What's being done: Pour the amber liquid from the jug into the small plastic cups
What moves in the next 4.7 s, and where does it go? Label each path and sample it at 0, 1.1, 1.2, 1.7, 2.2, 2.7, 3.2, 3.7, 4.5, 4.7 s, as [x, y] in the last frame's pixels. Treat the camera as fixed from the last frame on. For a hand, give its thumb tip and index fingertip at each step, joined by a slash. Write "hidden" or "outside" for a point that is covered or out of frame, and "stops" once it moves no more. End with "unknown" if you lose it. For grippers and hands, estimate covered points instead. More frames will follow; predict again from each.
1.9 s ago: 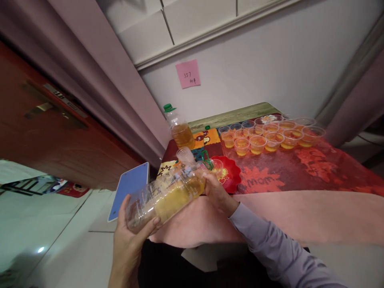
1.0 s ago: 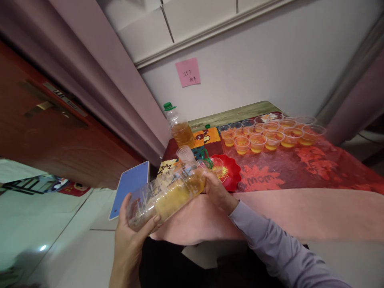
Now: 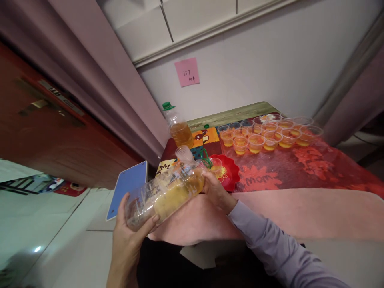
clear plastic jug with green handle, uncapped: [167, 194] [166, 194] [169, 191] [170, 187] [169, 184] [168, 183] [169, 184] stops
small clear plastic cup: [216, 166] [216, 166] [216, 166] [216, 166] [216, 166] [214, 167] [225, 143] [227, 141] [227, 146] [227, 148]
left hand: [158, 211]/[129, 192] [158, 212]/[130, 193] [160, 211]/[133, 192] [176, 215]/[156, 195] stops
right hand: [201, 171]/[190, 172] [199, 170]/[192, 167] [198, 168]/[193, 163] [166, 182]/[171, 166] [212, 172]/[215, 151] [211, 170]/[215, 158] [220, 144]/[228, 135] [223, 148]/[231, 138] [196, 149]/[194, 145] [185, 157]/[183, 154]

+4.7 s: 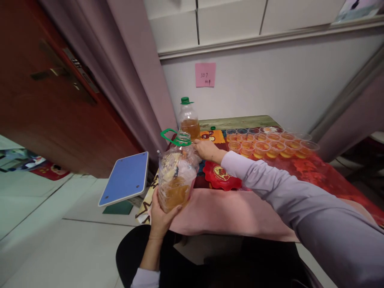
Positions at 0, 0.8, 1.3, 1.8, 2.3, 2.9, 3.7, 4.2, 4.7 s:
clear plastic jug with green handle, uncapped: [177, 175] [177, 175] [177, 172] [175, 172] [176, 174] [189, 181] [186, 186] [177, 187] [180, 185]
small clear plastic cup: hidden [195, 144] [223, 160] [224, 166] [223, 165] [227, 162] stops
left hand: [180, 203]/[159, 185] [180, 204]/[159, 186] [181, 203]/[161, 184] [180, 202]/[161, 184] [180, 202]/[161, 184] [187, 207]/[164, 184] [175, 214]/[159, 186] [161, 208]/[144, 184] [166, 208]/[144, 182]
right hand: [196, 150]/[192, 148] [193, 145]/[195, 143] [227, 161]/[224, 163] [228, 170]/[223, 160] [223, 169]/[226, 153] [209, 166]/[206, 157] [216, 164]/[210, 163] [211, 169]/[205, 166] [217, 166]/[205, 165]

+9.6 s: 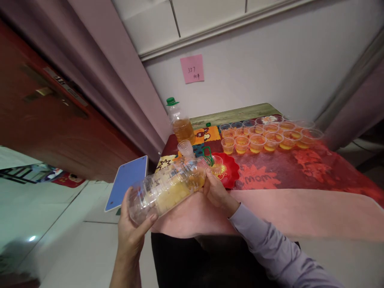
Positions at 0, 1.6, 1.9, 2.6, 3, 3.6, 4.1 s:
clear plastic jug with green handle, uncapped: [168, 190] [175, 186] [172, 188] [171, 182] [167, 182] stops
small clear plastic cup: [217, 163] [217, 163] [217, 163] [215, 166] [215, 166] [282, 152] [318, 149]
left hand: [156, 212]/[131, 187] [171, 214]/[143, 188] [175, 219]/[151, 193] [171, 213]/[149, 197] stops
right hand: [205, 166]/[193, 168] [199, 164]/[196, 161] [185, 167]/[183, 162] [213, 170]/[218, 155] [212, 169]/[216, 158] [276, 151]/[288, 145] [308, 142]/[326, 141]

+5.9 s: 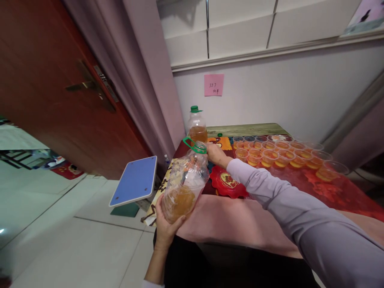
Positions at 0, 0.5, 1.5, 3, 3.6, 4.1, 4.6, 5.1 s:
clear plastic jug with green handle, uncapped: [185, 184] [184, 184] [183, 182] [187, 189] [185, 194] [187, 190] stops
small clear plastic cup: hidden [225, 158] [231, 174] [233, 172] stops
left hand: [184, 214]/[163, 194] [184, 214]/[163, 194] [184, 212]/[162, 192] [177, 213]/[161, 189] [168, 209]/[151, 187] [175, 205]/[152, 181] [178, 202]/[154, 179] [178, 202]/[153, 180]
right hand: [203, 153]/[201, 151] [229, 160]/[227, 162] [233, 178]/[236, 163] [215, 169]/[213, 167] [219, 175]/[212, 176] [225, 173]/[213, 172] stops

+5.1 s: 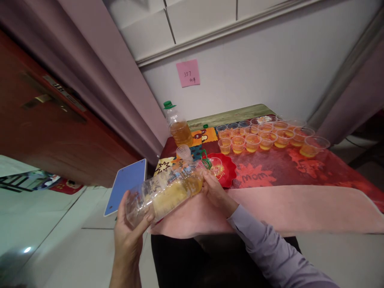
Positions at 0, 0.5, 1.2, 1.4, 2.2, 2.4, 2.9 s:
clear plastic jug with green handle, uncapped: [165, 194] [165, 193] [165, 193] [165, 193] [165, 193] [165, 193] [172, 188]
left hand: [154, 211]/[129, 191] [154, 210]/[129, 190] [153, 209]/[129, 190] [153, 209]/[129, 190] [153, 209]/[129, 189] [153, 209]/[129, 189] [163, 213]/[143, 192]

